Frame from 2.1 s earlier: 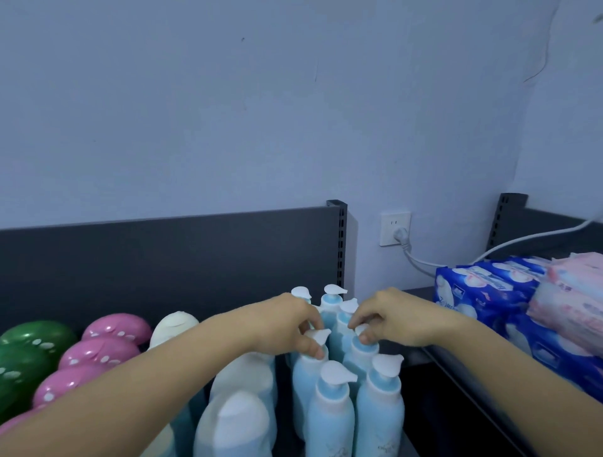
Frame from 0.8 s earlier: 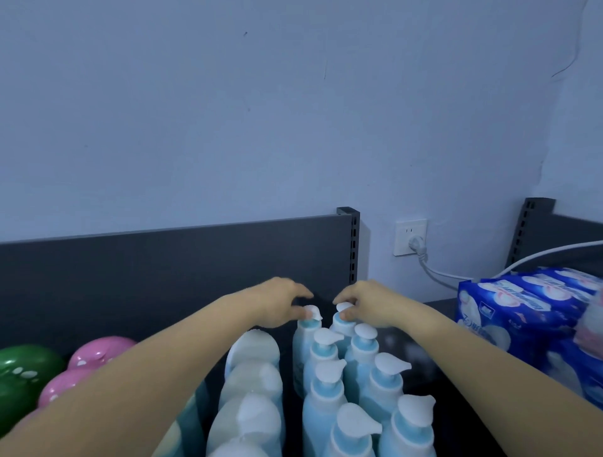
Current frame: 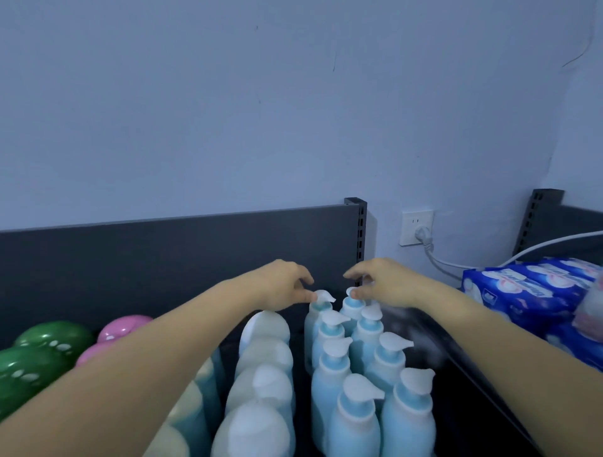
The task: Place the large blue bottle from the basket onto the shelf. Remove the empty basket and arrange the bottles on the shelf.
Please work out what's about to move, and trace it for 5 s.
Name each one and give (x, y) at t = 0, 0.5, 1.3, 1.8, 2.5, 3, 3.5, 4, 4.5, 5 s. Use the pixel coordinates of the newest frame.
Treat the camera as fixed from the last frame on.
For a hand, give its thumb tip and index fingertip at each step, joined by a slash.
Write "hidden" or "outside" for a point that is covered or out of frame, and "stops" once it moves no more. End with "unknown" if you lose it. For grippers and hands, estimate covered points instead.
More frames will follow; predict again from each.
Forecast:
left hand: (318, 295)/(313, 280) (167, 331)/(159, 325) unknown
right hand: (349, 292)/(341, 272) (262, 326)/(250, 301) unknown

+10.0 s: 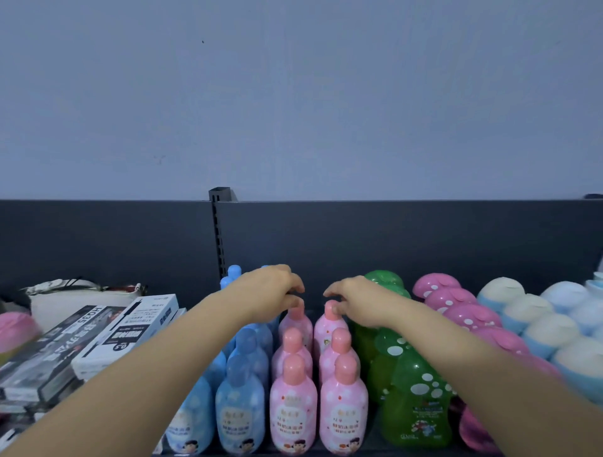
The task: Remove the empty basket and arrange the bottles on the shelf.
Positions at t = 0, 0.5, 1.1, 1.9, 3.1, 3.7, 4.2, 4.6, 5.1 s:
green mushroom-shaped bottle: (417, 400) (417, 400) (417, 400) (417, 400) (417, 400) (417, 400) (417, 400) (432, 401) (436, 403)
pink mushroom-shaped bottle: (512, 391) (512, 391) (512, 391) (512, 391) (512, 391) (512, 391) (512, 391) (505, 404) (507, 403)
left hand: (302, 301)/(302, 292) (301, 308)/(306, 310) (273, 288)/(273, 281) (227, 304)/(234, 291) (237, 278)/(231, 281) (272, 250)/(261, 254) (428, 341)/(417, 316) (448, 386)/(447, 337) (452, 385)/(448, 337)
right hand: (330, 304)/(322, 291) (336, 307)/(326, 313) (317, 298)/(306, 288) (254, 296)/(249, 295) (262, 281)/(251, 277) (328, 280)/(320, 271) (448, 321)/(430, 306) (534, 404)/(476, 349) (523, 396)/(477, 343)

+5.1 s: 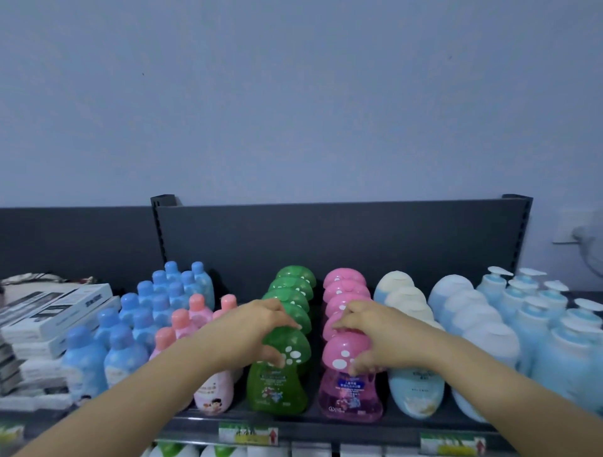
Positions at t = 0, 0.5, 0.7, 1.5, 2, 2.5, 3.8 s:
light blue bottle with cream cap: (416, 382) (416, 382) (416, 382) (418, 373) (423, 370) (429, 373) (442, 386)
pale blue bottle with white cap and green label: (487, 363) (487, 363) (487, 363) (487, 363) (493, 370) (539, 381) (556, 374)
left hand: (289, 355)/(304, 317) (292, 309)/(295, 297) (296, 312)/(296, 302) (388, 352)/(395, 327) (435, 349)/(435, 310) (440, 352)/(441, 313) (495, 347)/(487, 319)
right hand: (342, 364)/(324, 322) (341, 317)/(330, 306) (340, 319)/(331, 307) (419, 353)/(400, 318) (482, 346)/(458, 303) (497, 356)/(465, 334) (479, 315)/(460, 308)

